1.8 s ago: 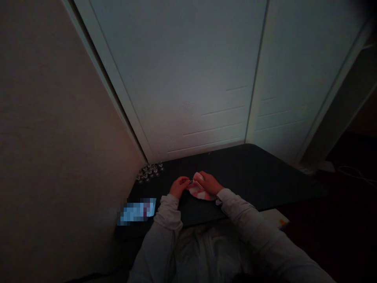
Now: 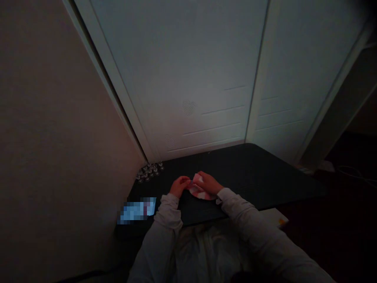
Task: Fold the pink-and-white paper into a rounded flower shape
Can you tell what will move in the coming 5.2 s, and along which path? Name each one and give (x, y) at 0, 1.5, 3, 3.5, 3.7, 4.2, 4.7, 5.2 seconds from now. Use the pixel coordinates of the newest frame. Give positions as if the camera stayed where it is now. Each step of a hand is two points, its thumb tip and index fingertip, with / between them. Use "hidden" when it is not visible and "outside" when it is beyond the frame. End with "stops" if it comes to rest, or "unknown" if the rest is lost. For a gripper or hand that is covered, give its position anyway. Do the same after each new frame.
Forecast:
right hand: (196, 181)/(196, 178) (195, 182)/(195, 177) (197, 178)/(196, 178) (196, 178)/(197, 179) (197, 177)/(198, 179) (199, 173)/(198, 178) (201, 171)/(198, 174) (195, 180)/(194, 179)

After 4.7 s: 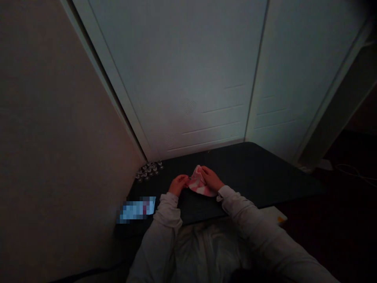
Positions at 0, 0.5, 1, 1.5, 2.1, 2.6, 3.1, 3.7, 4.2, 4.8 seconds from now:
right hand: (200, 169)/(197, 173) (195, 179)/(194, 178) (193, 183)/(195, 180) (195, 179)/(197, 181) (197, 174)/(198, 181) (198, 173)/(194, 174) (197, 181)/(194, 178) (199, 181)/(195, 183) (198, 181)/(194, 182) (200, 176)/(197, 174)

